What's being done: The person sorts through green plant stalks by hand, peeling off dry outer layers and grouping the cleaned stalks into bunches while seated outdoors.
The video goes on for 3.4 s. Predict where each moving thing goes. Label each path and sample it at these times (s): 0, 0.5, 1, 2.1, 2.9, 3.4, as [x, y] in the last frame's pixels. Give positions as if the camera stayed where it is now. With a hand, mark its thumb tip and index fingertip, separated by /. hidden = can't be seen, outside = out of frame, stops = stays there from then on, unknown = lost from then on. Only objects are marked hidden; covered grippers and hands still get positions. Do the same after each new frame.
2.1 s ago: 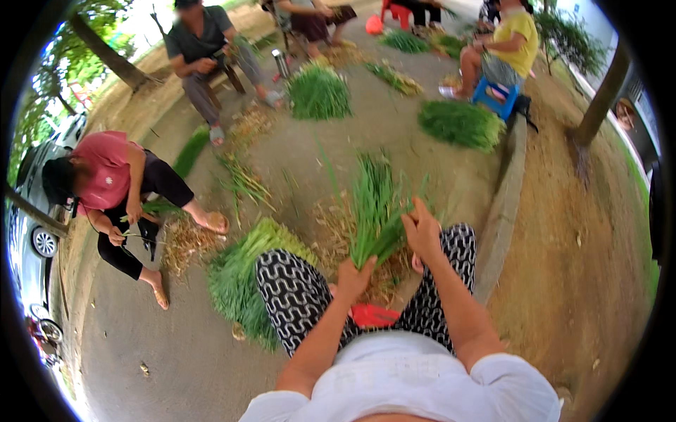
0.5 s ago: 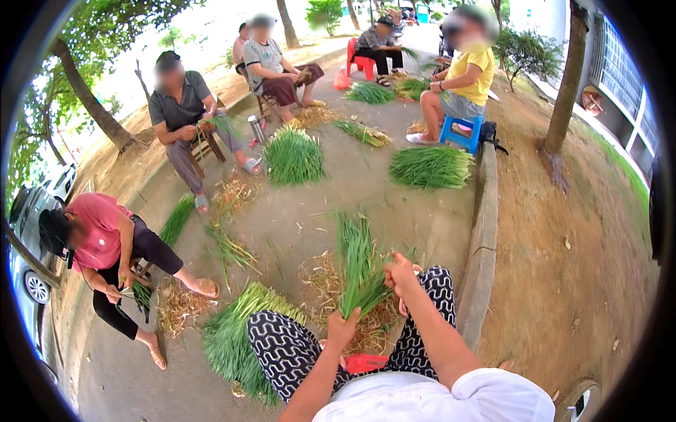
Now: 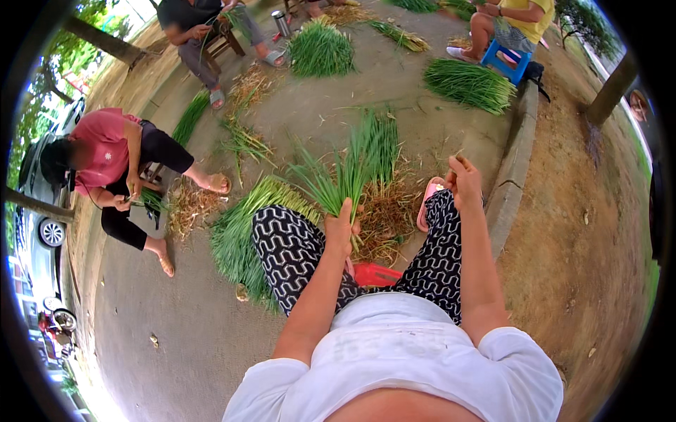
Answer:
bunch of green stalks: [340, 194] [344, 191] [350, 190] [376, 204] [359, 203] [321, 197]
left hand: [349, 200]/[352, 200] [353, 202]/[357, 199] [363, 205]/[368, 206] [384, 224]/[385, 218] [368, 213]/[371, 213] [333, 201]/[335, 198]
right hand: [450, 157]/[447, 156] [392, 205]/[392, 197] [386, 204]/[384, 207] [376, 215]/[373, 214] [385, 206]/[382, 209] [402, 193]/[404, 199]

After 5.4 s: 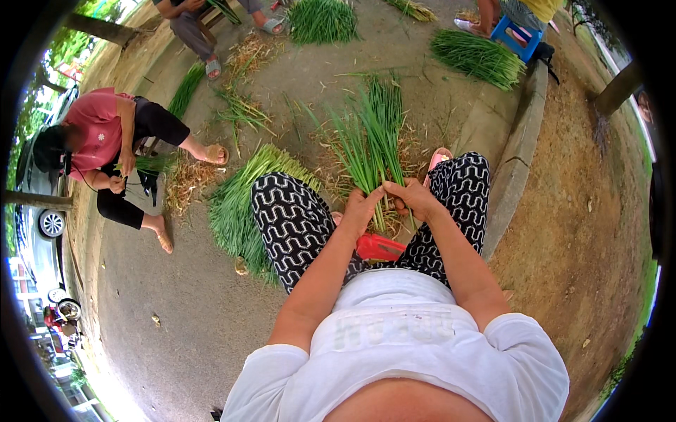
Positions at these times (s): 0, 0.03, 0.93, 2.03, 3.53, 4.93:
bunch of green stalks: [369, 167] [369, 167] [369, 171] [312, 169] [361, 139] [415, 159]
left hand: [383, 188]/[385, 185] [383, 188]/[386, 186] [377, 183]/[383, 185] [345, 168]/[341, 164] [364, 187]/[364, 179] [354, 192]/[371, 191]
right hand: [385, 184]/[387, 191] [385, 184]/[387, 191] [379, 200]/[386, 204] [384, 188]/[380, 181] [367, 194]/[359, 195] [383, 177]/[382, 175]

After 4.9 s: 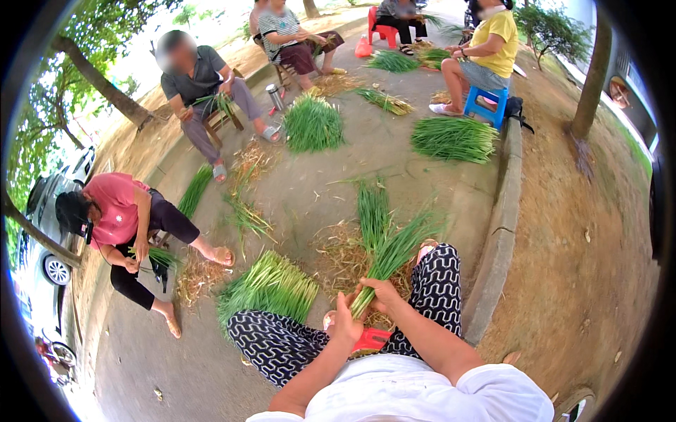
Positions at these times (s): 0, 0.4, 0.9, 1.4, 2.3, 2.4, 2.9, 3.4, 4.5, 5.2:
bunch of green stalks: [391, 260] [383, 260] [374, 256] [374, 268] [354, 274] [350, 276] [342, 272] [328, 269] [309, 264] [301, 277]
left hand: [339, 295]/[355, 292] [343, 295]/[352, 293] [345, 292]/[354, 285] [344, 293]/[355, 290] [361, 294]/[368, 290] [360, 296]/[367, 288] [357, 286]/[365, 276] [345, 274]/[349, 266] [320, 255]/[326, 250] [316, 260]/[317, 258]
right hand: [363, 279]/[362, 278] [359, 281]/[360, 278] [361, 282]/[361, 277] [358, 290]/[358, 288] [363, 308]/[358, 303] [362, 313]/[357, 309] [358, 317]/[355, 316] [356, 322]/[353, 320] [371, 272]/[357, 288] [384, 258]/[373, 263]

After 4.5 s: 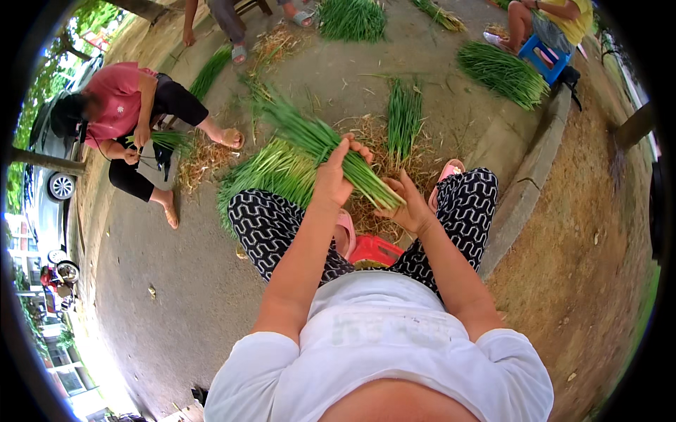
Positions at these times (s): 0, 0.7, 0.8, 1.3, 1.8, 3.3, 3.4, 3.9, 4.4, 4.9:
bunch of green stalks: [330, 150] [316, 164] [312, 165] [315, 163] [310, 168] [357, 158] [379, 159] [391, 172] [362, 172] [311, 159]
left hand: [345, 141]/[352, 137] [338, 147]/[339, 144] [330, 147]/[331, 145] [345, 153]/[345, 150] [337, 162]/[340, 162] [375, 199]/[373, 192] [378, 204]/[375, 191] [393, 199]/[387, 204] [374, 187]/[371, 192] [316, 148]/[325, 151]
right hand: [398, 175]/[378, 189] [415, 164]/[399, 165] [408, 170]/[404, 163] [380, 197]/[384, 188] [425, 195]/[423, 201] [376, 203]/[382, 193] [373, 202]/[377, 186] [408, 175]/[406, 175] [441, 159]/[437, 160] [433, 160]/[427, 161]

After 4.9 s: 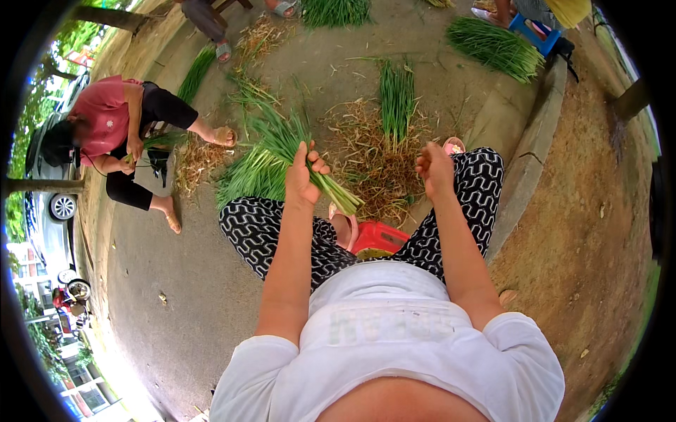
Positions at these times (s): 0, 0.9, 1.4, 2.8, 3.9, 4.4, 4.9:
bunch of green stalks: [299, 156] [291, 162] [311, 145] [332, 139] [336, 133] [341, 136] [342, 129]
left hand: [303, 144]/[312, 146] [300, 163]/[306, 158] [316, 136]/[324, 135] [344, 131]/[351, 130] [357, 135]/[365, 134] [360, 135]/[367, 135] [353, 130]/[372, 135]
right hand: [427, 145]/[421, 146] [341, 225]/[338, 219] [355, 216]/[354, 217] [392, 163]/[398, 149] unknown

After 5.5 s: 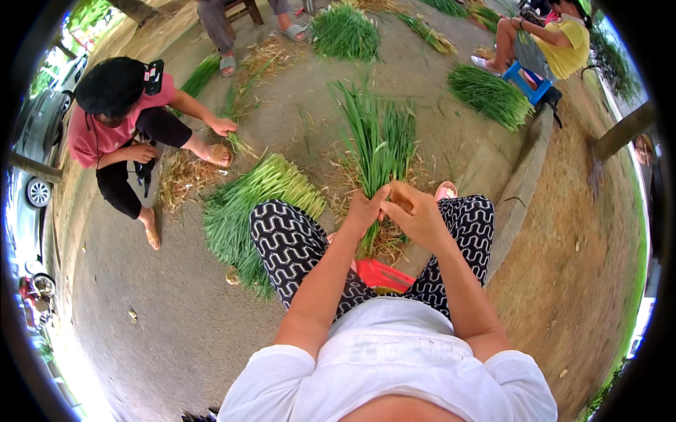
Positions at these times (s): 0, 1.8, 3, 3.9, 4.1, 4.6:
bunch of green stalks: [374, 167] [396, 170] [347, 174] [354, 164] [362, 163] [371, 163]
left hand: [387, 184]/[387, 197] [404, 209]/[401, 206] [374, 178]/[376, 177] [385, 185]/[389, 180] [391, 188]/[394, 183] [394, 197]/[395, 189]
right hand: [388, 203]/[389, 190] [446, 177]/[446, 176] [397, 215]/[397, 215] [405, 218]/[405, 223] [410, 214]/[410, 223] [424, 200]/[434, 188]

